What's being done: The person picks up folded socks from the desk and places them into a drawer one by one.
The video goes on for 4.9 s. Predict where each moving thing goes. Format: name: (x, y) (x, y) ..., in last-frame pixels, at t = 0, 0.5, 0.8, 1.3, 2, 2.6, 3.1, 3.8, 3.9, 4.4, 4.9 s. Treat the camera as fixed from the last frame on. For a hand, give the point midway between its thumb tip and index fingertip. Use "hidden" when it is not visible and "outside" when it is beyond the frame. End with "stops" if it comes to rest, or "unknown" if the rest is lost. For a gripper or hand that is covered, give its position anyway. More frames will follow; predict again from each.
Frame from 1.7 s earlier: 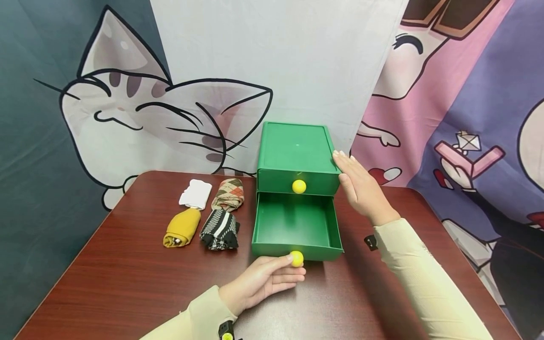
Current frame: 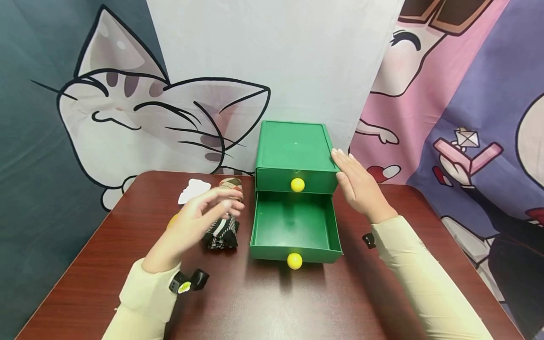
black and white patterned socks: (221, 233) (221, 233) (221, 233) (223, 229) (224, 232) (225, 230) (228, 219) (235, 200) (241, 199) (279, 204) (305, 215)
left hand: (235, 201) (213, 201) (214, 209) (215, 217) (220, 226) (223, 219) (223, 209) (231, 188) (236, 187) (275, 191) (302, 203)

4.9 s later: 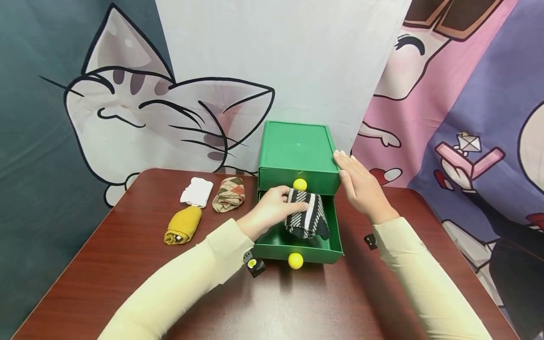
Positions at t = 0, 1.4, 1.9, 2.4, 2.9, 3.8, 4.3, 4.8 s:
black and white patterned socks: (307, 215) (314, 227) stops
yellow socks: (183, 226) (183, 226) (183, 226) (183, 226) (183, 226) (186, 223) (189, 223) (194, 223)
left hand: (303, 203) (303, 214) (286, 197) (219, 181) (183, 189) (181, 216) (187, 225) (191, 223)

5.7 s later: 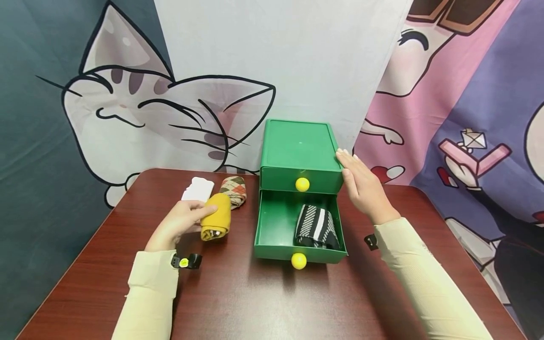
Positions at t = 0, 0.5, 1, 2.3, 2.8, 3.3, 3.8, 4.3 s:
yellow socks: (216, 216) (230, 214) (247, 212) (283, 217) (286, 223) (279, 218) stops
left hand: (213, 210) (227, 207) (241, 204) (277, 212) (278, 206) (271, 204) (279, 214) (293, 256)

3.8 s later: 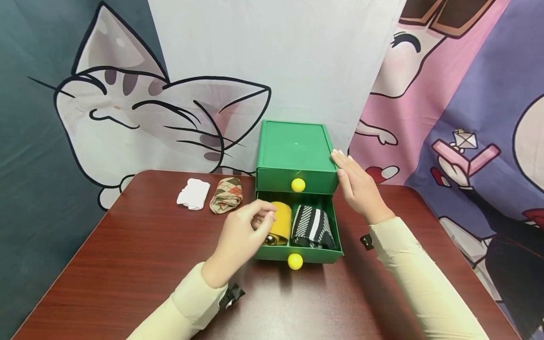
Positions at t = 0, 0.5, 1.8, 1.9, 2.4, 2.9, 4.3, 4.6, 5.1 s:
green drawer with yellow knob: (296, 230) (296, 230) (297, 225) (296, 223) (295, 214) (293, 207) (293, 202) stops
left hand: (275, 215) (290, 257) (300, 260) (299, 256) (299, 236) (296, 218) (285, 227) (288, 225) (289, 221)

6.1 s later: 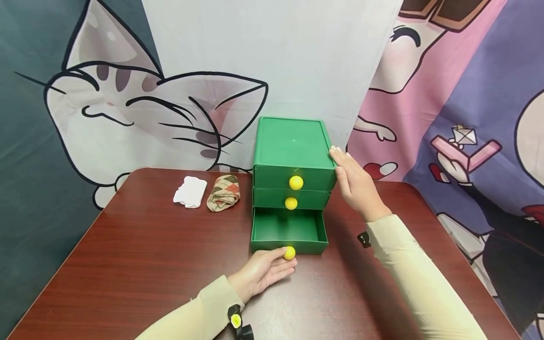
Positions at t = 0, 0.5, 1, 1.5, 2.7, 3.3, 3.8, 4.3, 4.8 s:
green drawer with yellow knob: (289, 232) (290, 242) stops
left hand: (289, 252) (290, 271) (290, 275) (295, 292) (217, 181) (216, 185) (224, 197) (225, 195) (225, 192)

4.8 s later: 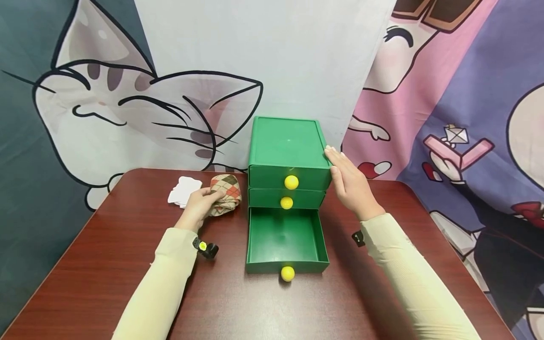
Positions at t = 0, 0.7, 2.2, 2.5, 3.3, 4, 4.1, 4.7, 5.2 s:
beige argyle socks: (224, 195) (224, 192) (267, 224) (277, 231) (297, 238) (305, 241) stops
left hand: (221, 192) (219, 188) (263, 218) (275, 228) (293, 232) (298, 237) (297, 237) (288, 224) (244, 196)

